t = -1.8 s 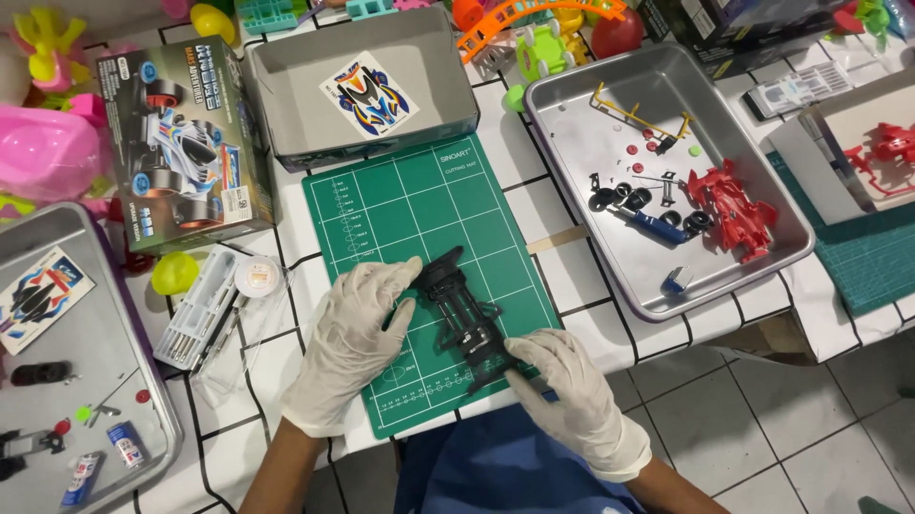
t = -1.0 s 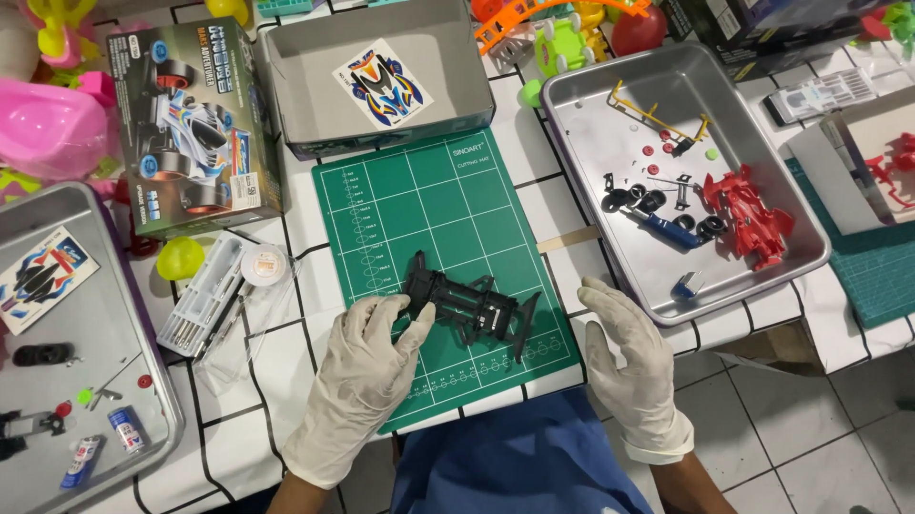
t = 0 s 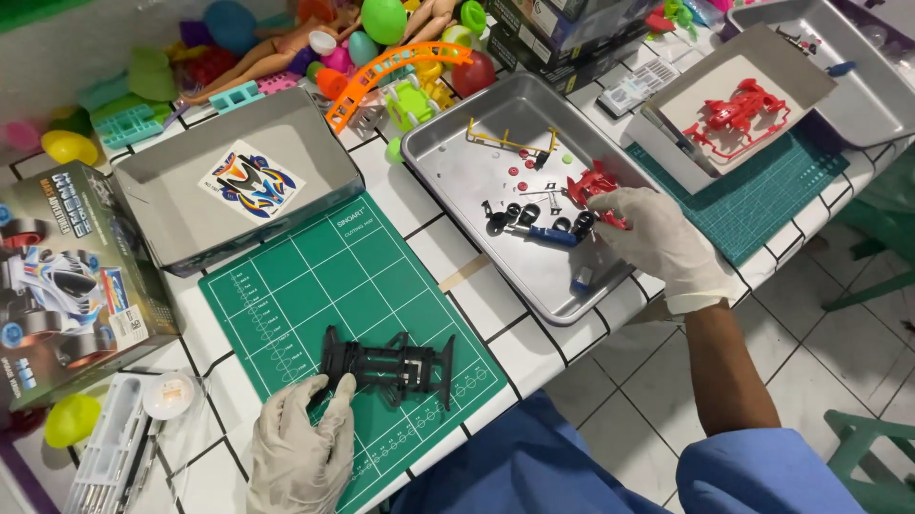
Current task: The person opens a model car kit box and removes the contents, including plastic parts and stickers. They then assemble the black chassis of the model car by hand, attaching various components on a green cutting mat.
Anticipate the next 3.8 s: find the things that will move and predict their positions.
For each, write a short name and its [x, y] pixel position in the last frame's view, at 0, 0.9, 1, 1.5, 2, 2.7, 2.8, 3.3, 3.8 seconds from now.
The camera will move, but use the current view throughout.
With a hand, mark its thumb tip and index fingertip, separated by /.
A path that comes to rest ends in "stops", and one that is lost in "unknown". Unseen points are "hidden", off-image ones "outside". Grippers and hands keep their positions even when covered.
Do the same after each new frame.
black model car chassis: [387, 367] [382, 369] [383, 368] [384, 369] [385, 372] [364, 392] [360, 387] [360, 387] [372, 386]
small black plastic cover piece: hidden hidden hidden hidden [619, 221] [470, 358] [442, 380] [386, 409] [353, 348]
left hand: [346, 419]/[350, 370] [334, 415]/[339, 374] [335, 414]/[338, 374] [329, 402]/[328, 381] [329, 386]/[317, 358] [326, 392]/[315, 349] [380, 417]/[355, 375] [374, 426]/[351, 408] [342, 369]/[335, 350]
right hand: [599, 227]/[587, 206] [581, 204]/[568, 205] [593, 219]/[571, 213] [592, 238]/[575, 220] [613, 232]/[614, 209] [485, 387]/[491, 373] [460, 402]/[464, 398] [424, 405]/[406, 374] [386, 345]/[375, 343]

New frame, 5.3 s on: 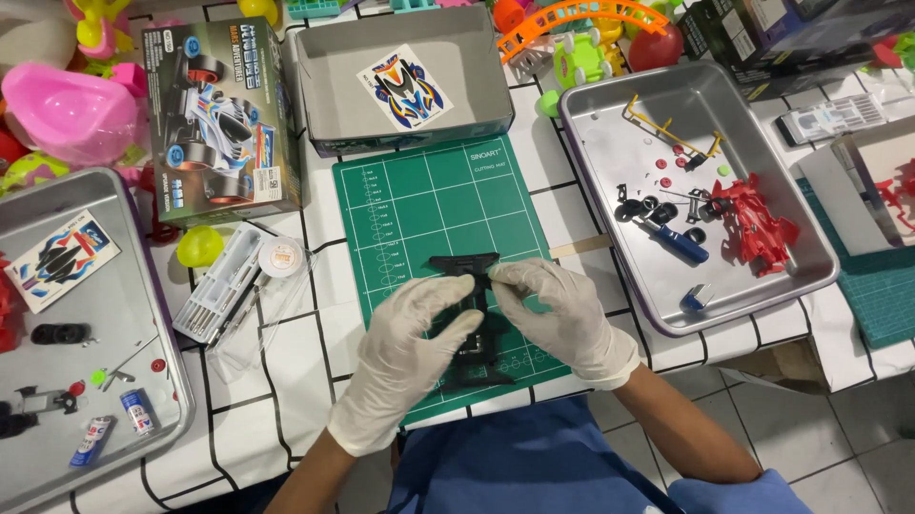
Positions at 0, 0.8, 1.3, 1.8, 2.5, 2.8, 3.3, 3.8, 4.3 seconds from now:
small black plastic cover piece: [480, 283] [463, 273] [459, 284] [458, 284] [459, 282] [462, 280] [468, 277] [467, 278] [476, 280]
left hand: [481, 312]/[473, 286] [434, 284]/[431, 265] [455, 295]/[441, 281] [461, 301]/[448, 284] [464, 300]/[446, 281] [456, 288]/[451, 274] [455, 288]/[458, 271] [450, 289]/[450, 271] [469, 300]/[454, 275]
right hand: [492, 283]/[500, 272] [485, 278]/[481, 269] [477, 289]/[471, 280] [474, 288]/[470, 281] [474, 288]/[471, 281] [475, 287]/[470, 282] [493, 283]/[492, 268] [479, 282]/[487, 275] [490, 281]/[500, 268]

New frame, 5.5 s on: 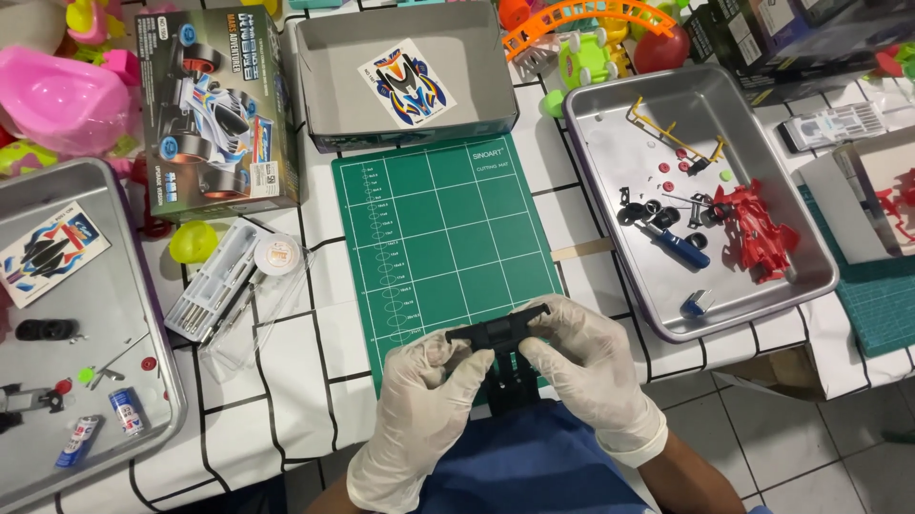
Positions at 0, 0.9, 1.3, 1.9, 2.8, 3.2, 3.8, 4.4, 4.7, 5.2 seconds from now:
black model car chassis: [506, 364] [486, 376] [480, 380] [527, 418] [506, 372] [498, 355] [505, 357] [512, 397] [519, 395] [500, 403]
small black plastic cover piece: [500, 338] [486, 316] [482, 320] [508, 351] [492, 323] [492, 316] [493, 319] [495, 342] [497, 355] [500, 380]
left hand: [489, 351]/[472, 380] [469, 318]/[449, 356] [474, 313]/[458, 349] [477, 361]/[482, 348] [488, 345]/[477, 354] [480, 333]/[482, 323] [486, 340]/[476, 328] [479, 410]/[492, 398] [490, 488]/[503, 462] [485, 395]/[473, 379]
right hand: [524, 343]/[514, 323] [494, 326]/[510, 352] [508, 330]/[505, 301] [551, 336]/[539, 332] [540, 323]/[531, 312] [516, 331]/[509, 317] [495, 330]/[535, 336] [546, 412]/[533, 384] [581, 458]/[550, 458] [525, 399]/[511, 376]

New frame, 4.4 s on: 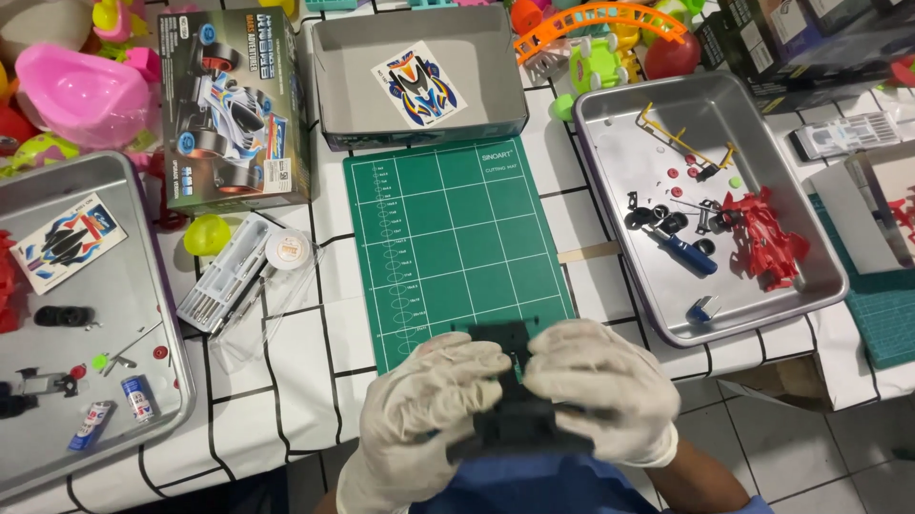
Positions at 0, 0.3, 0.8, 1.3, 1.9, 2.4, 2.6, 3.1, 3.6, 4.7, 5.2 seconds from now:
black model car chassis: [515, 393] [522, 391] [503, 400] [501, 393] [505, 407] [507, 411] [506, 414] [507, 414] [507, 417] [505, 422] [508, 425]
small black plastic cover piece: [500, 340] [501, 353] [503, 377] [491, 347] [501, 364] [506, 369] [505, 370] [501, 366] [502, 370] [503, 378] [504, 381]
left hand: [482, 405]/[495, 392] [491, 480]/[504, 454] [488, 391]/[477, 376] [480, 370]/[464, 352] [484, 388]/[466, 371] [490, 390]/[478, 369] [485, 389]/[477, 369] [483, 381]/[472, 381] [484, 379]/[458, 408] [483, 394]/[467, 381] [487, 397]/[470, 384]
right hand: [548, 409]/[536, 381] [582, 456]/[551, 455] [528, 396]/[515, 374] [521, 337]/[497, 364] [528, 363]/[500, 366] [538, 363]/[509, 358] [538, 367]/[507, 359] [533, 361]/[491, 359] [532, 366]/[490, 366] [533, 373]/[471, 380] [540, 385]/[484, 391]

